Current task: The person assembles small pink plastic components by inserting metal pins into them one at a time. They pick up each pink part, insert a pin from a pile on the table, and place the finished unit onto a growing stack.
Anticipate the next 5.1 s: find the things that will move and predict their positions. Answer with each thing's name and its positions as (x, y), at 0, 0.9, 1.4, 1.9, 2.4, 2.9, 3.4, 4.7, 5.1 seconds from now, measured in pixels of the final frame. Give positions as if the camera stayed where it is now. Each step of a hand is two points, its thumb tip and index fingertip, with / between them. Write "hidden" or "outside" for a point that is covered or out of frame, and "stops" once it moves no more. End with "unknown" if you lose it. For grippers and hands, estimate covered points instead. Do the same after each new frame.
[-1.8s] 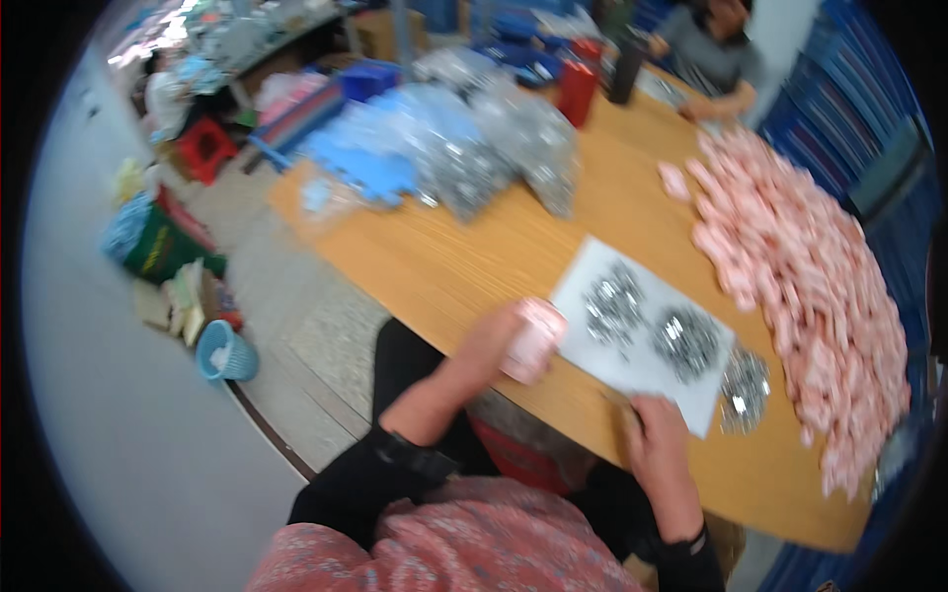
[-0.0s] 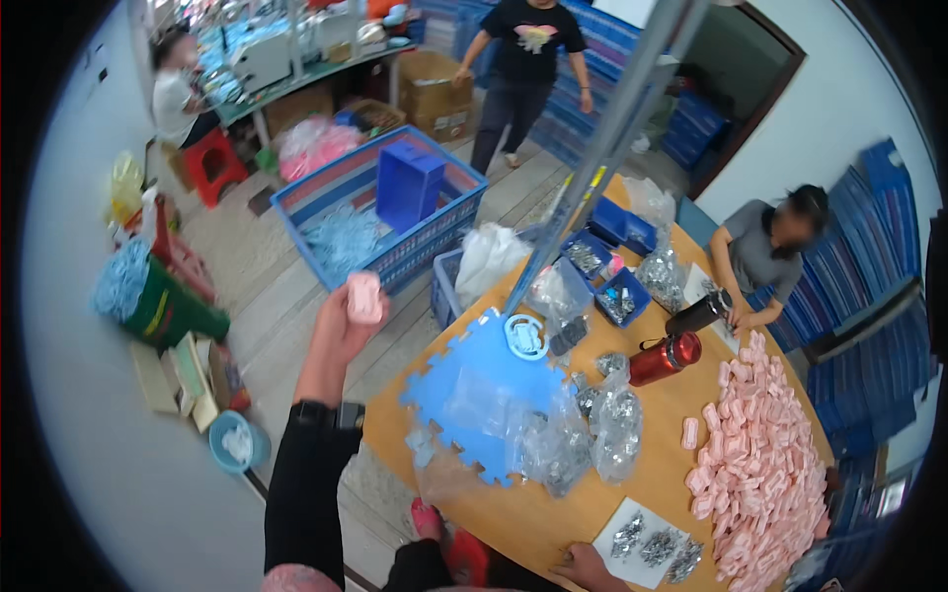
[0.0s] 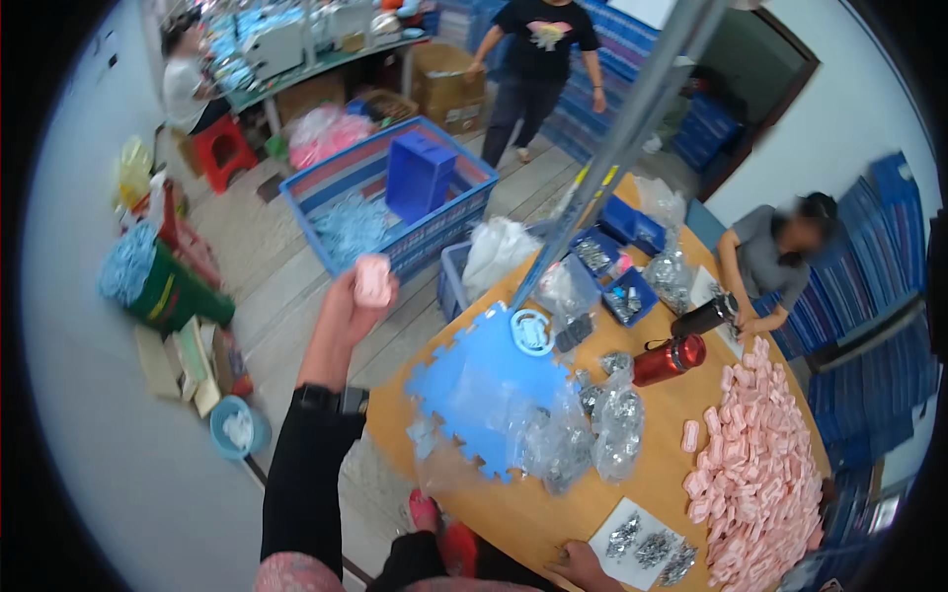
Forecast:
pink plastic shell: (372, 281) (406, 213) (425, 188) (438, 183) (438, 185) (436, 180) (439, 187) stops
left hand: (357, 263)/(379, 260) (391, 204)/(416, 207) (410, 177)/(429, 176) (424, 170)/(444, 176) (426, 171)/(448, 180) (423, 163)/(445, 172) (429, 169)/(449, 178) (430, 176)/(451, 185) (428, 178)/(451, 187)
right hand: (549, 562)/(562, 550) (560, 557)/(566, 562) (509, 565)/(516, 569) (511, 560)/(518, 564) (500, 553)/(509, 556) (490, 544)/(500, 557) (509, 498)/(513, 514) (491, 519)/(502, 534) (487, 527)/(495, 540)

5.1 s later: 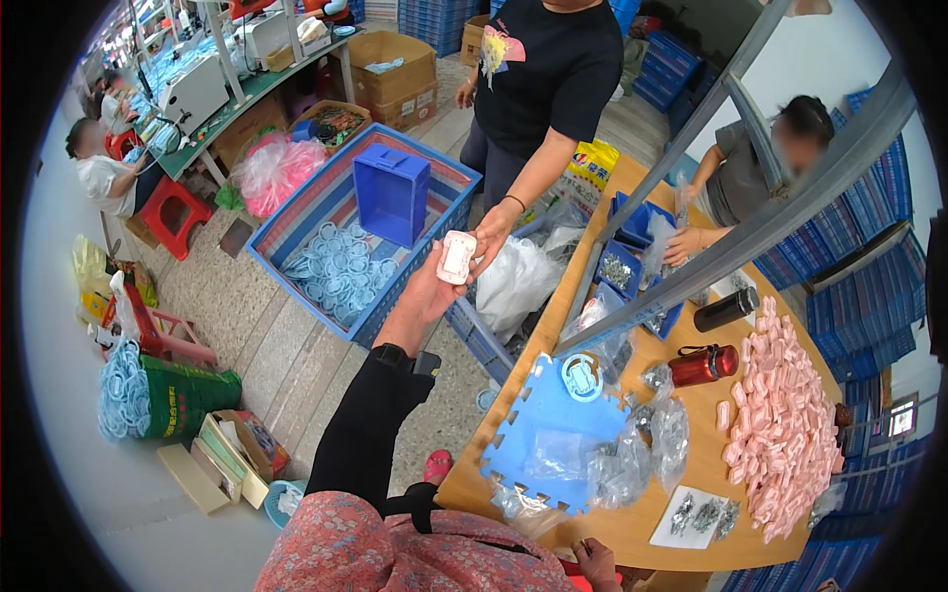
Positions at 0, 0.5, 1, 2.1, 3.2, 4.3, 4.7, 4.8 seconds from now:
pink plastic shell: (456, 258) (472, 303) (503, 373) (607, 500) (595, 570) (655, 586) stops
left hand: (436, 242)/(465, 246) (457, 283)/(490, 293) (526, 368)/(553, 376) (690, 535)/(691, 549) (681, 550)/(663, 563) (563, 583)/(561, 574) outside/(570, 588) (581, 588)/(571, 585)
right hand: (576, 546)/(583, 553) (564, 558)/(570, 562) (565, 561)/(570, 562) outside (681, 587)/(674, 585) outside (733, 517)/(738, 505) (741, 494)/(748, 477)

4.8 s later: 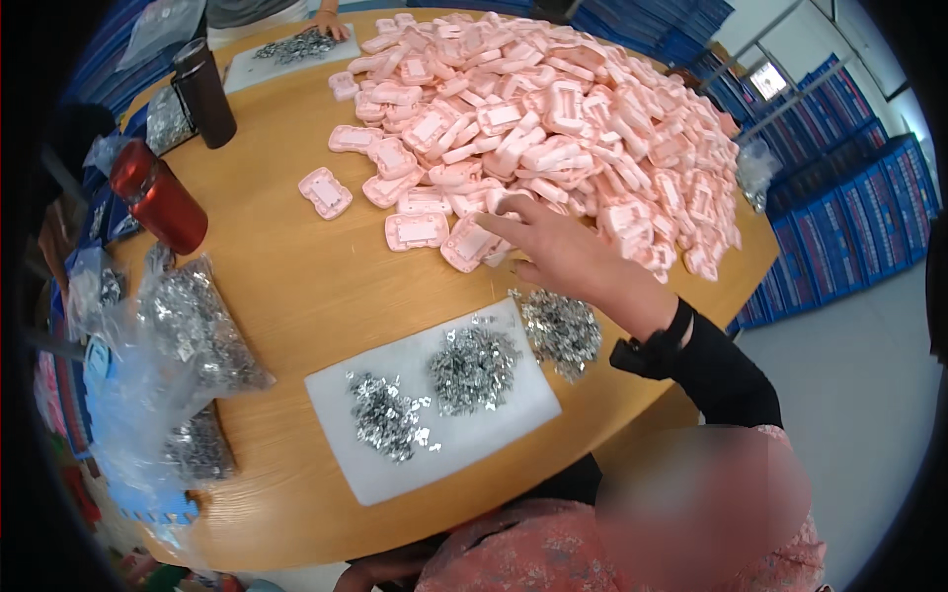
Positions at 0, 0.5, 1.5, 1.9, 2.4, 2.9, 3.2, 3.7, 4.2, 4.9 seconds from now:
pink plastic shell: (470, 243) (485, 269) (585, 492) (585, 449) (558, 424) (564, 428) (556, 429) (550, 425) (549, 422) (540, 437)
metal tweezers: hidden hidden (623, 461) (621, 427) (613, 319) (600, 315) (619, 323) (593, 398) (590, 399) (589, 406)
small metal contact pin: hidden hidden hidden hidden hidden hidden (600, 325) (573, 407) stops
left hand: (432, 564)/(436, 554) (431, 549)/(432, 545) (586, 507)/(587, 483) (595, 449)/(586, 414) (574, 425)/(557, 381) (573, 423)/(562, 386) (571, 423)/(569, 398) (579, 418)/(564, 388) (577, 420)/(562, 391) (522, 409)/(548, 392)
right hand: (521, 271)/(491, 233) (517, 294)/(502, 247) (609, 480)/(584, 487) (604, 447)/(591, 442) (609, 328)/(607, 316) (595, 321)/(597, 311) (603, 335)/(603, 327) (588, 407)/(586, 396) (585, 410)/(581, 404) (588, 411)/(583, 406)

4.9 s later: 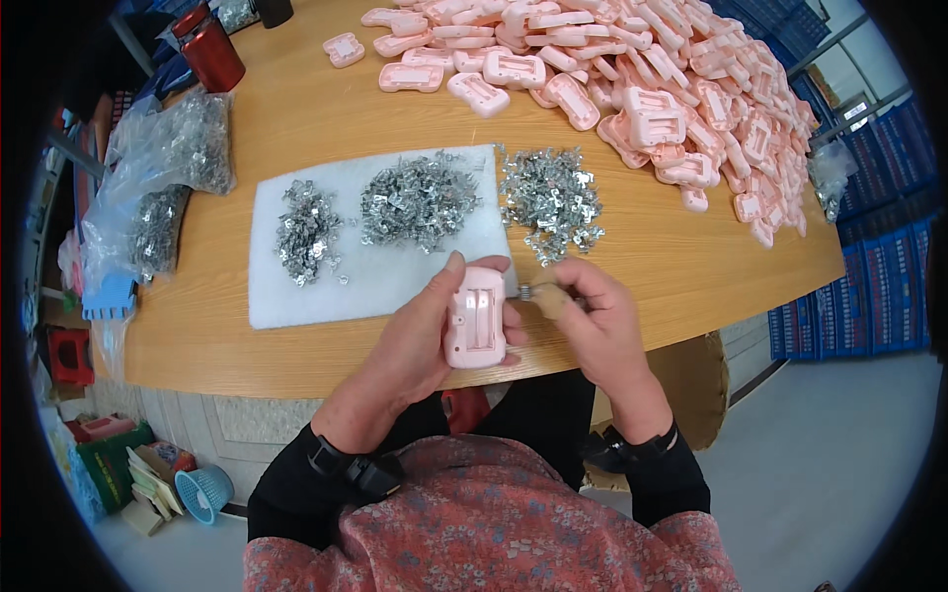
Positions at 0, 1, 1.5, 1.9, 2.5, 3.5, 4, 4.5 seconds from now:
pink plastic shell: (476, 317) (509, 324) (504, 312) (500, 316) (501, 314) (511, 332) (454, 301) (447, 305)
metal tweezers: (551, 292) (585, 311) (560, 296) (546, 290) (532, 309) (554, 305) (549, 289) hidden
small metal contact pin: (523, 292) (541, 331) (529, 290) (516, 287) hidden hidden hidden hidden
left hand: (453, 258)/(505, 263) (516, 343)/(512, 320) (513, 320)/(519, 291) (509, 324)/(509, 275) (507, 321)/(510, 268) (498, 315)/(512, 288) (467, 273)/(493, 267) (455, 270)/(489, 268)
right hand: (546, 297)/(542, 289) (552, 329)/(544, 327) (546, 301)/(544, 293) (533, 300)/(537, 285) (532, 327)/(528, 292) (537, 311)/(538, 294) (543, 310)/(535, 276) (510, 327)/(494, 287)

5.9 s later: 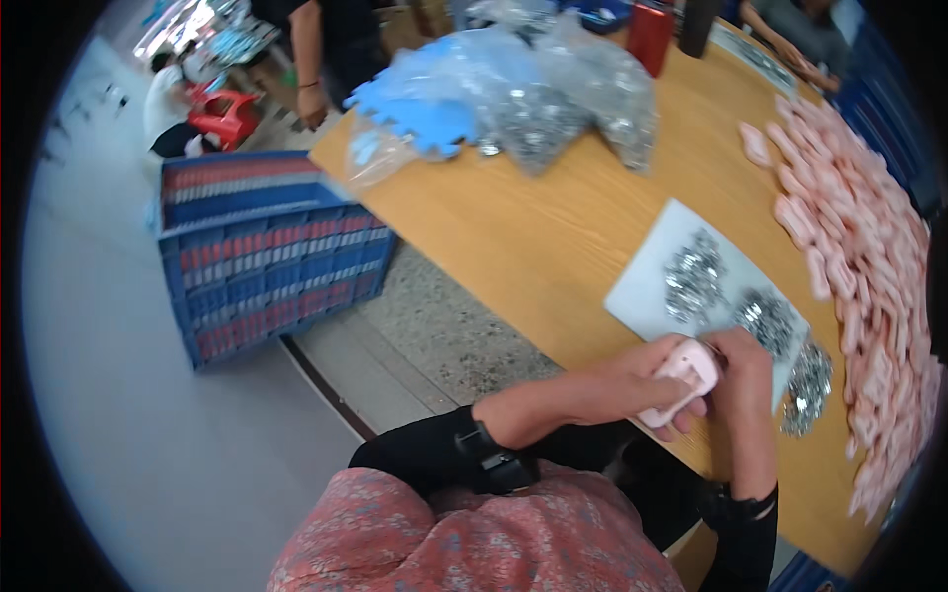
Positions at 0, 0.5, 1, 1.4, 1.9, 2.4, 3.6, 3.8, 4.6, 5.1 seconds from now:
pink plastic shell: (680, 380) (671, 348) (693, 371) (708, 371) (698, 407) (701, 408) (700, 414) (696, 401) (679, 374) (677, 376)
metal tweezers: hidden (729, 374) (736, 416) (752, 408) (742, 420) (735, 418) (729, 433) (746, 415) (744, 395) (761, 387)
left hand: (694, 390)/(707, 372) (706, 352)/(702, 322) (720, 390)/(722, 348) (736, 380)/(737, 347) (717, 352)/(732, 383) (722, 355)/(736, 390) (711, 365)/(729, 394) (715, 354)/(723, 372) (692, 328)/(704, 340) (692, 331)/(703, 342)
right hand: (704, 358)/(706, 342) (724, 384)/(734, 369) (730, 416)/(743, 398) (737, 413)/(739, 401) (730, 418)/(744, 403) (728, 419)/(743, 403) (729, 426)/(741, 415) (736, 424)/(750, 411) (740, 405)/(748, 391) (764, 413)/(770, 395)

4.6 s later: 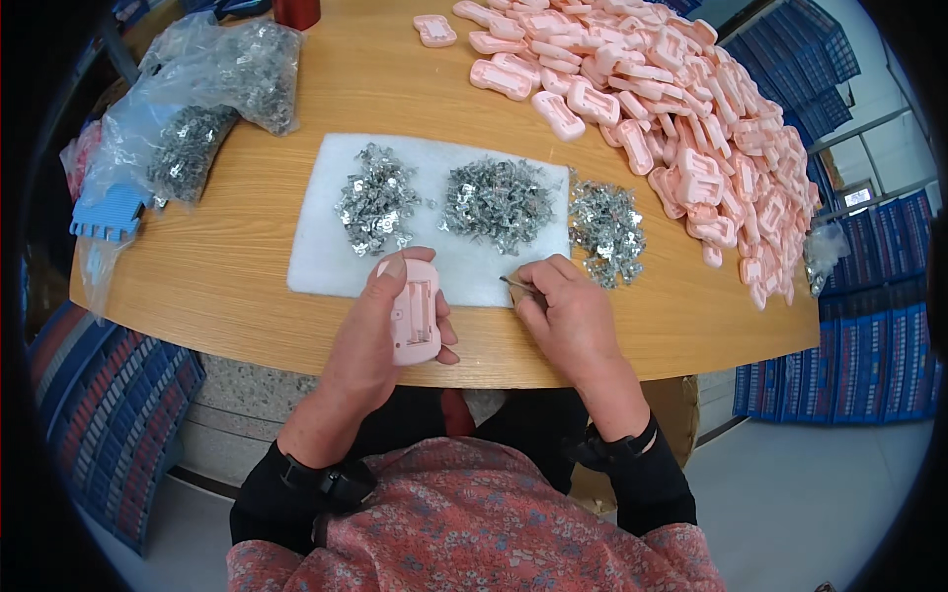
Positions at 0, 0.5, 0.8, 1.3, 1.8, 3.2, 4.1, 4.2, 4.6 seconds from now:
pink plastic shell: (413, 311) (411, 314) (411, 316) (406, 316) (404, 318) (337, 321) (398, 283) (402, 298) (428, 328)
metal tweezers: (523, 287) (540, 269) (549, 287) (646, 297) (583, 349) (438, 241) (486, 271) (481, 281) (469, 290)
small metal contact pin: (504, 278) (521, 278) (541, 282) (589, 307) hidden hidden hidden hidden hidden
small metal contact pin: hidden hidden hidden hidden hidden (408, 242) (444, 295) (452, 290) (443, 297)
left hand: (390, 258)/(430, 258) (392, 261)/(431, 261) (392, 260)/(430, 263) (382, 262)/(422, 259) (383, 263)/(422, 260) (304, 274)/(355, 262) (428, 282)/(420, 235) (405, 264)/(428, 242) (395, 266)/(459, 279)
right hand: (524, 300)/(525, 281) (562, 294)/(557, 272) (572, 312)/(563, 292) (640, 311)/(644, 296) (587, 371)/(595, 342) (440, 252)/(437, 235) (462, 296)/(457, 284) (471, 298)/(464, 284) (474, 308)/(465, 285)

